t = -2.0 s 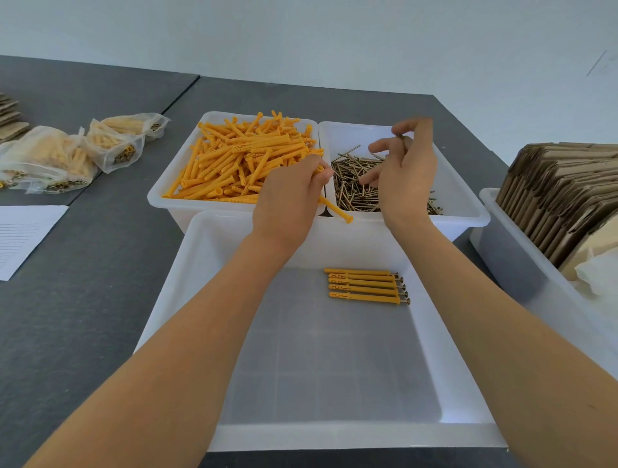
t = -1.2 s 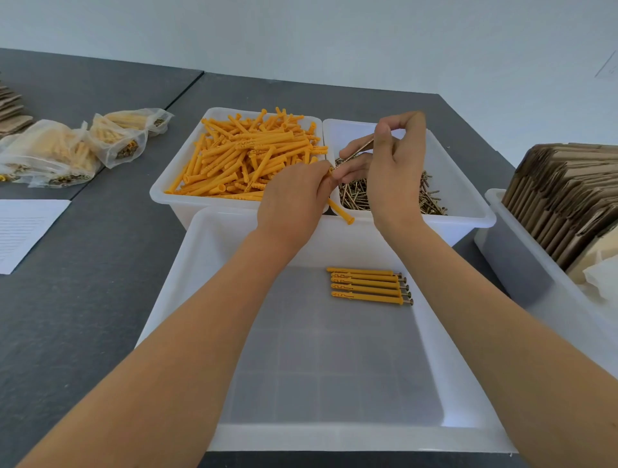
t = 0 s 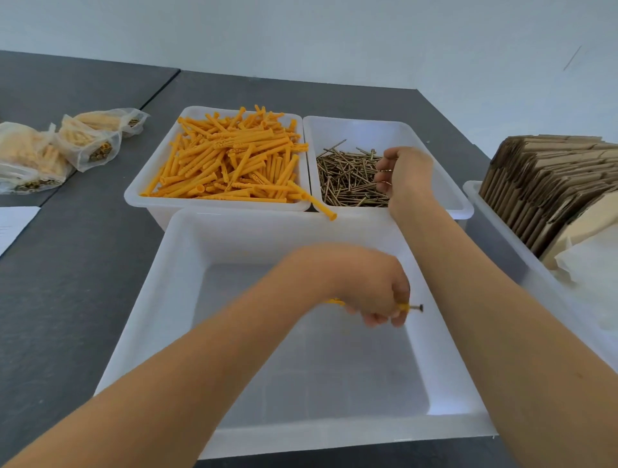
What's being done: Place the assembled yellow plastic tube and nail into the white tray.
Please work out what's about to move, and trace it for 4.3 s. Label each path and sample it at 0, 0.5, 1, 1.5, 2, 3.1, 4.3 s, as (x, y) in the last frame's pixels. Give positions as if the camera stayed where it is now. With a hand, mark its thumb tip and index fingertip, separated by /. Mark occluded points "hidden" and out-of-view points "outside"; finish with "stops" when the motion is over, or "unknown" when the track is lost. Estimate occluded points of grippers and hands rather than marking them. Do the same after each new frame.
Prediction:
yellow plastic tube: (367, 305) (378, 306) (388, 307) (384, 303) stops
metal nail: (414, 308) (399, 331) (397, 307) (395, 303) stops
left hand: (397, 305)/(397, 318) (378, 303)/(387, 298) (372, 284)/(379, 284) (368, 284)/(373, 284) stops
right hand: (396, 168)/(385, 155) (394, 167)/(379, 157) (394, 167)/(378, 157) (393, 166)/(377, 157) stops

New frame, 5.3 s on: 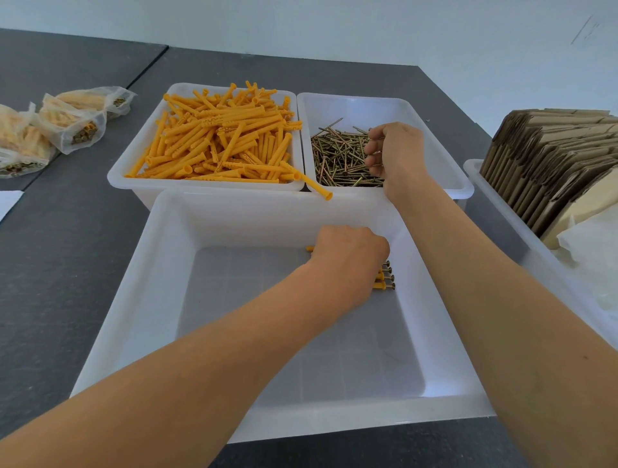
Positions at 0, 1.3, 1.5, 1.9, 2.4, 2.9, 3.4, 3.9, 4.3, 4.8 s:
yellow plastic tube: (379, 286) (350, 283) stops
yellow plastic tube: (307, 180) (307, 180) (307, 180) (313, 186) (340, 158) (311, 145) (309, 148) (304, 145) (311, 149) (350, 163)
metal nail: hidden hidden hidden hidden hidden (373, 121) (355, 126) (349, 128) (333, 131) (382, 111)
left hand: (363, 264)/(368, 265) (411, 175)/(395, 193) (291, 87)/(320, 101) (306, 175)/(329, 173) (346, 155)/(346, 156) (309, 137)/(306, 137) (305, 142)/(302, 144) (300, 138)/(297, 140) (306, 142)/(302, 145) (367, 131)/(370, 135)
right hand: (387, 145)/(368, 136) (357, 153)/(363, 155) (348, 169)/(360, 173) (352, 173)/(359, 182) (349, 140)/(351, 143) (392, 110)/(385, 111) (378, 113)/(373, 114) (380, 113)/(374, 115) (344, 121)/(340, 126) (389, 112)/(360, 129)

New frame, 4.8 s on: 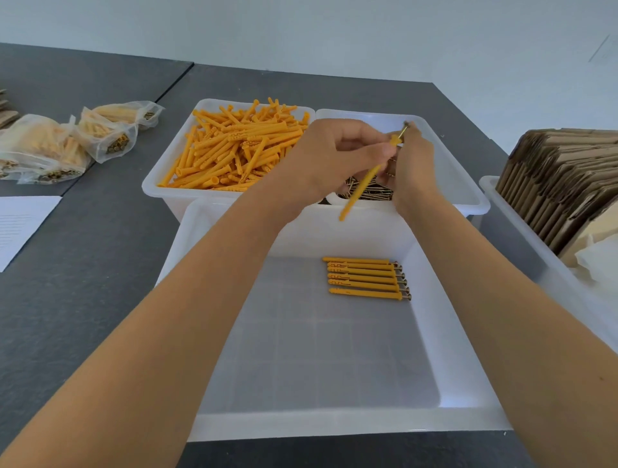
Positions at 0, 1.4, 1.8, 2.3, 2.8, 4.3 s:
yellow plastic tube: (369, 178) (393, 313) (398, 310) (397, 304) (397, 304) (367, 304)
metal nail: (403, 131) (406, 314) (412, 312) (409, 305) stops
left hand: (387, 149)/(390, 153) (385, 293)/(386, 289) (394, 292)/(389, 287) (389, 286)/(388, 281) (385, 285)/(388, 282) (302, 177)/(311, 183)
right hand: (407, 129)/(378, 145) (405, 147)/(385, 150) (406, 146)/(383, 149) (405, 146)/(382, 150) (404, 147)/(382, 150) (353, 191)/(351, 175)

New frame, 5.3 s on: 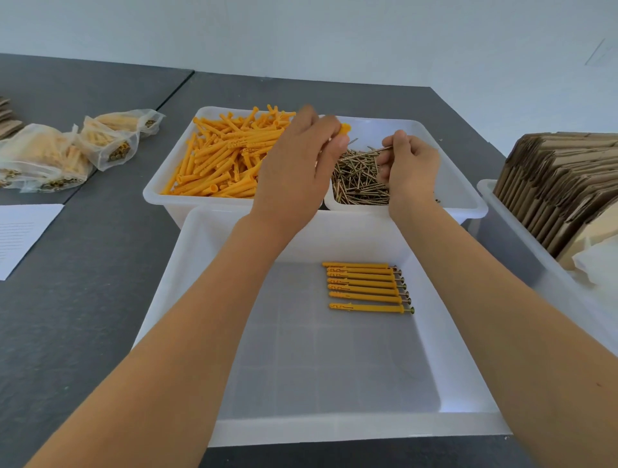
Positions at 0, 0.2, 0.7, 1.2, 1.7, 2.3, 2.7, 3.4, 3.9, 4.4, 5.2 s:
yellow plastic tube: (342, 130) (349, 153) (337, 164) (337, 166) (369, 213) (412, 337) (400, 322) (399, 317) (400, 315) (368, 314) (368, 314)
metal nail: (378, 151) (375, 151) (370, 152) (356, 156) (403, 177) (418, 337) (413, 322) (411, 318) stops
left hand: (340, 130)/(333, 149) (348, 146)/(335, 162) (336, 156)/(324, 165) (336, 158)/(323, 173) (384, 195)/(394, 205) (399, 315)/(402, 309) (382, 296)/(390, 295) (380, 295)/(388, 292) (383, 295)/(388, 293) (409, 245)/(393, 248) (293, 182)/(296, 183)
right hand: (402, 137)/(383, 146) (401, 139)/(383, 149) (392, 137)/(377, 148) (365, 137)/(348, 156) (415, 146)/(386, 148) (390, 158)/(378, 153) (390, 160)/(376, 153) (389, 160)/(376, 153) (388, 162)/(374, 154) (388, 163)/(372, 158) (356, 189)/(362, 200)

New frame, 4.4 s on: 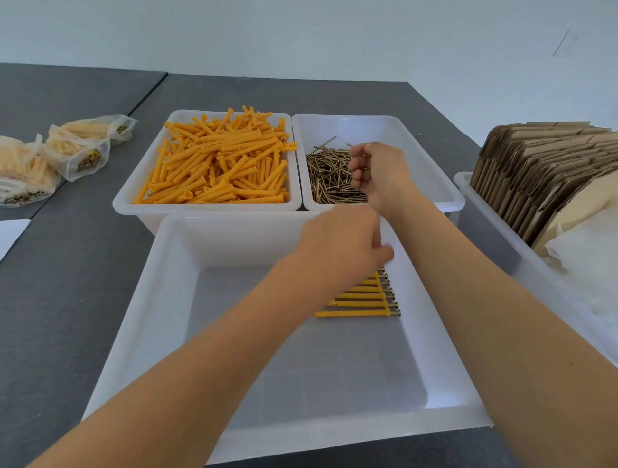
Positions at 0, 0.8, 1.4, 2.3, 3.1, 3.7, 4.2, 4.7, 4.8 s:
yellow plastic tube: hidden hidden hidden hidden hidden (302, 134) (363, 318) (389, 338) (386, 337)
metal nail: hidden hidden hidden (336, 144) (337, 144) (308, 125) (421, 304) (399, 336) (399, 337)
left hand: (389, 242)/(374, 245) (270, 184)/(275, 185) (282, 177)/(285, 179) (302, 170)/(301, 172) (297, 167)/(295, 172) (297, 135)/(296, 140) (414, 305)/(403, 301) (382, 318)/(378, 310) (374, 317)/(374, 308)
right hand: (366, 160)/(350, 156) (336, 188)/(343, 198) (350, 179)/(341, 174) (336, 143)/(329, 139) (327, 144)/(322, 147) (352, 123)/(322, 146) (366, 150)/(353, 150) (361, 154)/(350, 152) (360, 154)/(349, 152)

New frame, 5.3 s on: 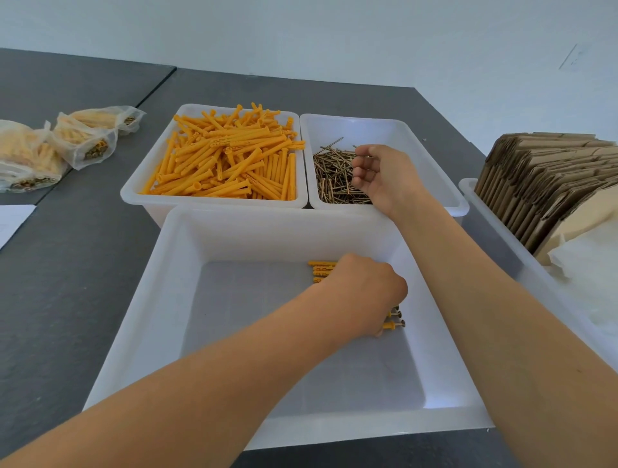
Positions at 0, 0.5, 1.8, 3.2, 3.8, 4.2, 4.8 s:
yellow plastic tube: (388, 326) (388, 322) (356, 322) stops
metal nail: hidden hidden hidden (345, 143) (365, 142) (335, 158) (338, 171)
left hand: (384, 312)/(379, 303) (385, 309)/(378, 297) (272, 181)/(271, 173) (261, 161)/(269, 152) (285, 164)/(293, 162) (268, 163)/(281, 153) (286, 163)/(302, 163)
right hand: (367, 159)/(355, 154) (366, 159)/(353, 155) (337, 185)/(344, 196) (354, 150)/(347, 155) (375, 137)/(383, 128) (340, 156)/(325, 154) (330, 142)/(321, 154)

